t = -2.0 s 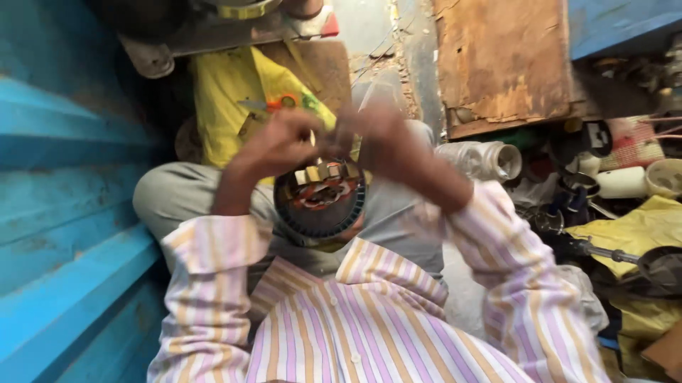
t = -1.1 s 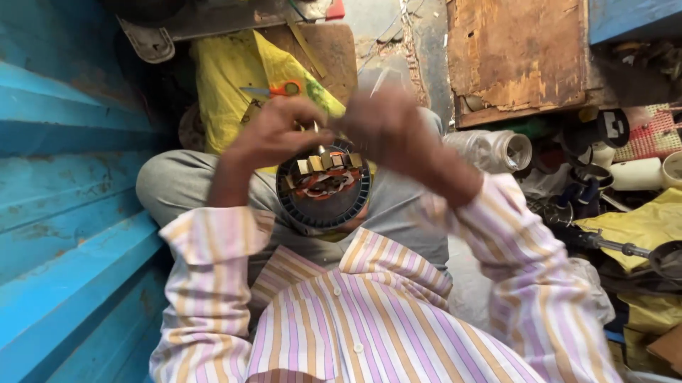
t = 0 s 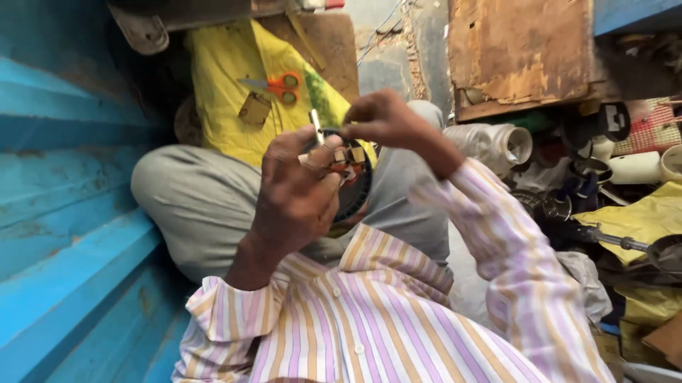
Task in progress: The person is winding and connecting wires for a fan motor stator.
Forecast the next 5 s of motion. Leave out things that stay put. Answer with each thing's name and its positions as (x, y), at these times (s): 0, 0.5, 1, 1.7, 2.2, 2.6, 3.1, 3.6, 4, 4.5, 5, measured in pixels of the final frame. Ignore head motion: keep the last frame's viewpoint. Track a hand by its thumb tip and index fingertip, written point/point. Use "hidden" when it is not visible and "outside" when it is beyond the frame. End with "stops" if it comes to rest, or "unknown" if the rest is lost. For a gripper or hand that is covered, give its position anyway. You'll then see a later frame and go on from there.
fan motor stator with copper coils: (335, 162) (325, 168) (324, 179) (329, 166) (338, 167) (328, 158) (322, 171) (338, 170) (328, 166) (322, 177) (336, 164)
thin copper wire with white guide sleeve: (343, 128) (381, 169) (363, 72) (408, 113) (342, 85) (392, 152) (364, 98) (344, 97) (383, 168) (375, 99) (338, 90)
left hand: (340, 178)/(337, 168) (324, 176)/(327, 167) (331, 121)/(317, 115) (327, 170)/(328, 154) (341, 146)/(333, 144) (330, 173)/(334, 162) (327, 128)/(318, 119) (341, 158)/(337, 151) (335, 166)/(338, 154) (325, 130)/(317, 124) (336, 151)/(333, 146)
right hand: (350, 127)/(353, 123) (359, 216)/(350, 200) (345, 86)/(362, 86) (370, 150)/(376, 144) (338, 95)/(340, 90) (368, 192)/(366, 190) (346, 124)/(359, 128) (344, 101)/(348, 97) (368, 200)/(367, 197) (340, 131)/(347, 125) (343, 94)/(345, 91)

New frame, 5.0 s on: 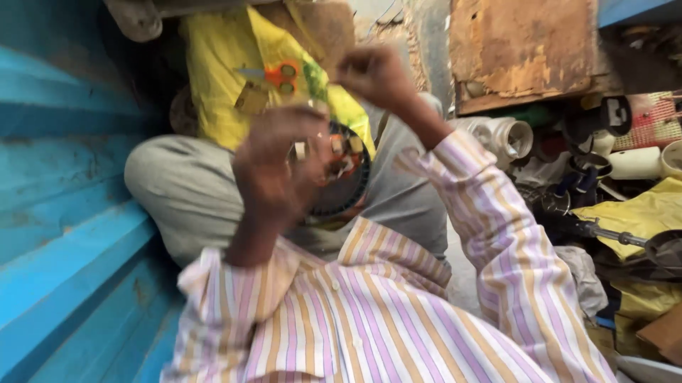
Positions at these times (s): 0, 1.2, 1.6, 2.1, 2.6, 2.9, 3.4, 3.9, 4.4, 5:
fan motor stator with copper coils: (332, 155) (324, 154) (320, 168) (329, 151) (326, 149) (330, 160) (328, 150) (321, 155) (321, 160) (326, 144)
thin copper wire with white guide sleeve: (336, 79) (412, 96) (386, 38) (338, 94) (403, 125) (340, 68) (397, 120) (359, 155) (346, 36) (333, 102)
left hand: (333, 142)/(329, 136) (329, 172)/(332, 163) (320, 105)/(310, 97) (336, 162)/(331, 153) (328, 169)/(331, 158) (330, 131)/(323, 120) (348, 180)/(341, 163) (315, 134)/(314, 125) (317, 102)/(313, 95) (336, 165)/(332, 155)
right hand: (341, 83)/(342, 80) (363, 156)/(360, 154) (341, 83)/(349, 82) (344, 97)/(346, 92) (371, 169)/(366, 167) (336, 89)/(339, 86) (358, 129)/(360, 127) (349, 166)/(350, 166) (327, 67)/(333, 66) (339, 114)/(338, 108)

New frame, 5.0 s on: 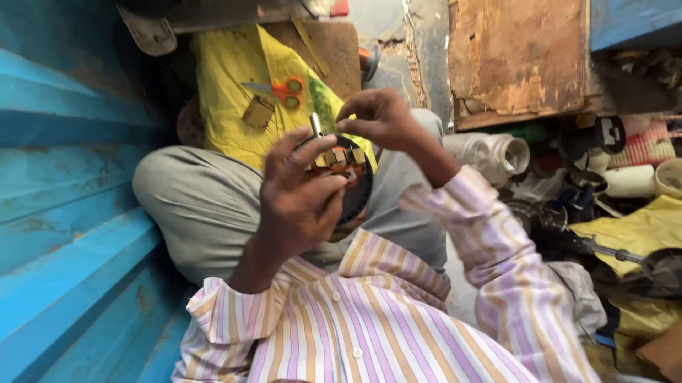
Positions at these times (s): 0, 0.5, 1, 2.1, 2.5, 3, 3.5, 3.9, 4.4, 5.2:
fan motor stator with copper coils: (332, 163) (335, 166) (329, 157) (312, 178) (335, 162) (328, 167) (328, 167) (321, 164) (319, 158) (322, 155)
thin copper wire with white guide sleeve: (341, 123) (339, 125) (339, 121) (328, 133) (365, 178) (352, 107) (356, 114) (302, 113) (300, 109) (311, 108)
left hand: (344, 185)/(341, 175) (365, 180)/(365, 170) (362, 181)/(360, 160) (320, 143)/(320, 139) (348, 202)/(360, 189) (315, 172)/(312, 163) (290, 138)/(280, 127) (287, 142)/(279, 131) (279, 137)/(278, 137) (274, 137)/(290, 147)
right hand: (346, 135)/(346, 129) (333, 129)/(331, 126) (337, 118)/(336, 115) (332, 160)/(336, 158) (368, 204)/(365, 200) (351, 118)/(350, 110) (358, 113)/(356, 92) (296, 120)/(307, 126) (300, 114)/(303, 113) (311, 100)/(318, 102)

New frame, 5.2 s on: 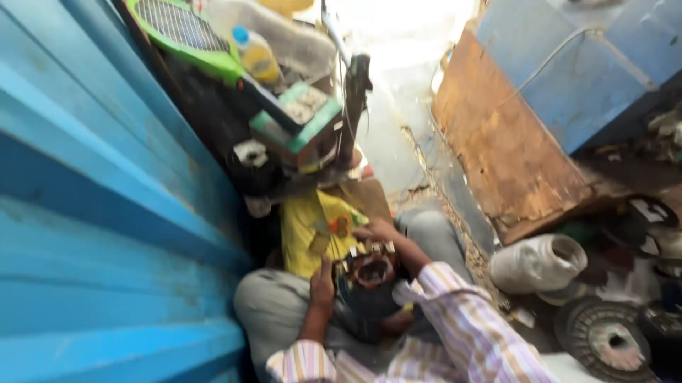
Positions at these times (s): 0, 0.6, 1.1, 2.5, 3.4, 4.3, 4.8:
left hand: (329, 253)/(342, 262) (335, 238)/(334, 237) (342, 240)/(335, 237) (340, 248)/(330, 236) stops
right hand: (354, 227)/(361, 230) (355, 233)/(364, 242) stops

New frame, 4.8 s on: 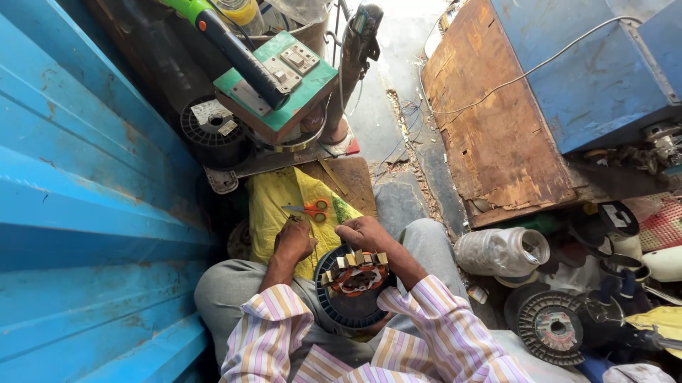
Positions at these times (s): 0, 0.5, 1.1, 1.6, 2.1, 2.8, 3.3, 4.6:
left hand: (317, 242)/(306, 230) (317, 242)/(306, 229) (318, 242)/(306, 230) (318, 242)/(305, 229) (318, 242)/(306, 228) (233, 208)/(294, 198) (230, 207)/(289, 197) (232, 207)/(288, 201)

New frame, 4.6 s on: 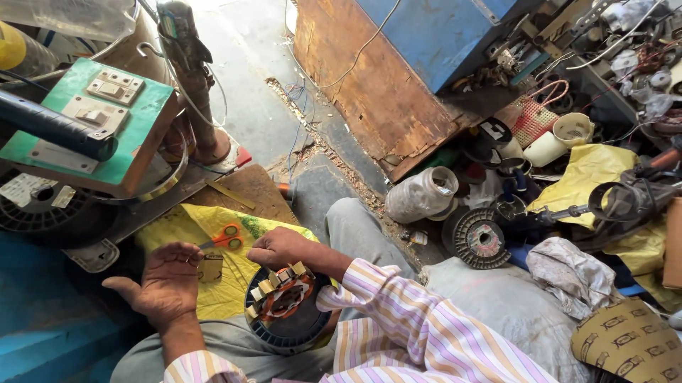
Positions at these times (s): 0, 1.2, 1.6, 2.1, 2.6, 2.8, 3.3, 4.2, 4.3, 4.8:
thin copper wire with white guide sleeve: (252, 253) (250, 253) (250, 255) (250, 256) (247, 255) (274, 241) (289, 279) stops
left hand: (105, 290)/(175, 251) (103, 288)/(171, 251) (104, 286)/(173, 248) (103, 287)/(173, 249) (109, 286)/(175, 253) (166, 276)/(196, 261) (285, 306)/(278, 298) (280, 300)/(270, 298) stops
right hand: (250, 255)/(260, 259) (249, 256)/(258, 260) (247, 256)/(266, 265) (248, 256)/(267, 265) (248, 257)/(265, 263) (271, 241)/(273, 242) (302, 280)/(296, 271) (296, 288)/(295, 282) (296, 289)/(293, 281) (304, 279)/(295, 272)

